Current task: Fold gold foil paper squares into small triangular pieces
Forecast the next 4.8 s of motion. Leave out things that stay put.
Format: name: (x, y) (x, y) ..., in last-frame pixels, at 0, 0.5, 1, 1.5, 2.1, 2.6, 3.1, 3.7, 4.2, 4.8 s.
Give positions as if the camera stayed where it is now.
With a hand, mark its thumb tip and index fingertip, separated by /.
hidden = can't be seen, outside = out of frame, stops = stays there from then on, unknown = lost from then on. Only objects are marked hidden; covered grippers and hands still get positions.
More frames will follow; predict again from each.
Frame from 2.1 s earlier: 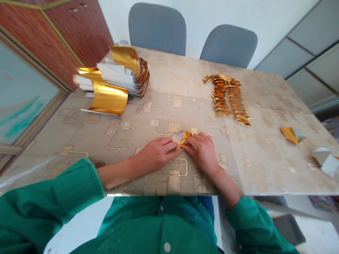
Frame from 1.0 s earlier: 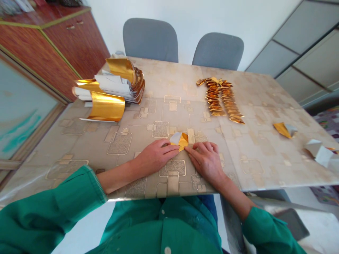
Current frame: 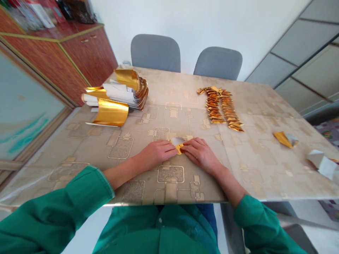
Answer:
left hand: (174, 154)/(178, 153) (170, 150)/(172, 150) (169, 150)/(170, 150) (166, 153)/(170, 151) (160, 149)/(168, 149) (168, 149)/(169, 149) (169, 149)/(171, 149) (173, 152)/(170, 150) (170, 150)/(173, 149) (171, 147)/(171, 147)
right hand: (185, 152)/(181, 150) (181, 153)/(178, 147) (181, 151)/(179, 149) (175, 159)/(171, 152) (175, 160)/(173, 154) (176, 157)/(173, 152) (181, 150)/(177, 150) (181, 148)/(179, 149) (181, 148)/(179, 149) (183, 146)/(182, 147)

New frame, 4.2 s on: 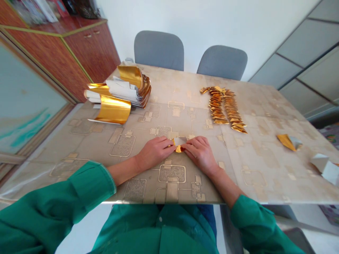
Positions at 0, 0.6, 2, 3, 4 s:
left hand: (172, 149)/(175, 149) (173, 147)/(173, 146) (173, 144)/(176, 144) (172, 148)/(178, 147) (163, 151)/(174, 148)

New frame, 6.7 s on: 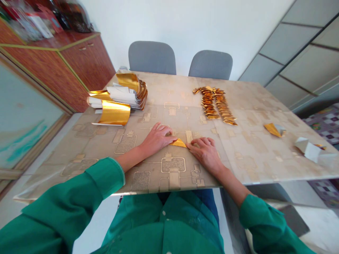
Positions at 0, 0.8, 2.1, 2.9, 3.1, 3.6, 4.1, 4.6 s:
gold foil paper piece: (179, 143) (173, 131) (170, 130) (171, 133) stops
left hand: (171, 141)/(176, 140) (168, 132)/(171, 132) (171, 134)/(172, 127) (170, 137)/(173, 130) (169, 137)/(173, 131) (170, 136)/(168, 136) (171, 136)/(168, 136) (167, 138)/(170, 133)
right hand: (189, 149)/(186, 145) (175, 134)/(173, 132) (173, 136)/(168, 128) (175, 134)/(172, 132) (176, 136)/(174, 136) (176, 136)/(176, 136) (180, 136)/(177, 136) (180, 135)/(176, 136)

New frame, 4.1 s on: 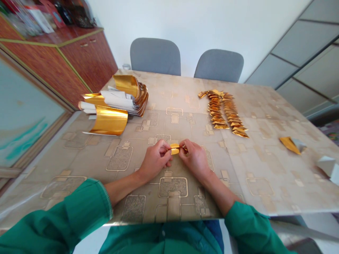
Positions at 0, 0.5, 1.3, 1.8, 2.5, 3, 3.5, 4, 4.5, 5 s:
gold foil paper piece: (175, 149) (174, 148) (212, 134) (222, 129) stops
left hand: (172, 151)/(169, 151) (168, 154)/(171, 147) (173, 150)/(173, 142) (174, 149)/(175, 146) (173, 151)/(176, 151) (174, 151)/(176, 152) (127, 128)/(138, 123) (113, 90)/(122, 84) (111, 89)/(112, 89) (110, 84)/(110, 84)
right hand: (183, 149)/(180, 149) (183, 149)/(179, 149) (218, 135)/(219, 135) (229, 130)/(230, 131) (227, 130)/(228, 129) (224, 132)/(224, 134) (219, 137)/(218, 140) stops

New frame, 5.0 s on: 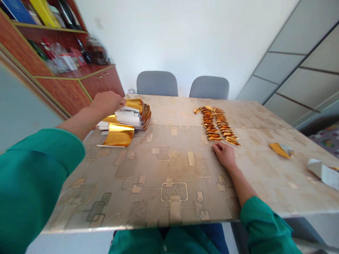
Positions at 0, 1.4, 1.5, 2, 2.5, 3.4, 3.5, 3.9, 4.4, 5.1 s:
gold foil sheet with white back: (133, 105) (185, 162) (186, 162) (184, 155) (182, 158) stops
left hand: (123, 106)/(122, 106) (176, 151)/(177, 154) (180, 162)/(182, 162) (183, 167)/(181, 162) (177, 165)/(181, 153) (186, 186)/(188, 165) stops
right hand: (214, 145)/(213, 149) (191, 161)/(188, 156) (191, 161)/(188, 157) (197, 160)/(190, 156) (188, 159)/(195, 166) (189, 158)/(194, 162) (189, 157)/(194, 162) (189, 156)/(194, 163) (189, 157)/(194, 162) (189, 160)/(191, 161)

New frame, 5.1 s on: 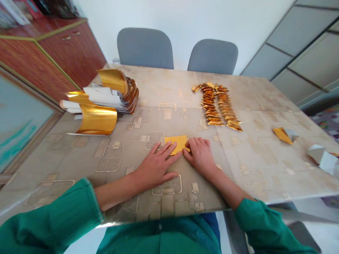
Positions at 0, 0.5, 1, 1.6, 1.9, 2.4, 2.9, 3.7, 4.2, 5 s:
left hand: (179, 175)/(182, 153) (164, 170)/(171, 157) (172, 157)/(169, 155) (175, 158)/(171, 154) (173, 151)/(169, 153) (170, 153)/(167, 155) (170, 153)/(168, 154) (168, 150)/(174, 143) (180, 174)/(181, 153) (180, 174)/(180, 152)
right hand: (185, 148)/(187, 149) (187, 148)/(187, 149) (191, 148)/(189, 147) (180, 153)/(181, 152) (179, 152)/(181, 152) (187, 154)/(184, 154) (183, 154)/(182, 154) (183, 145)/(184, 147) stops

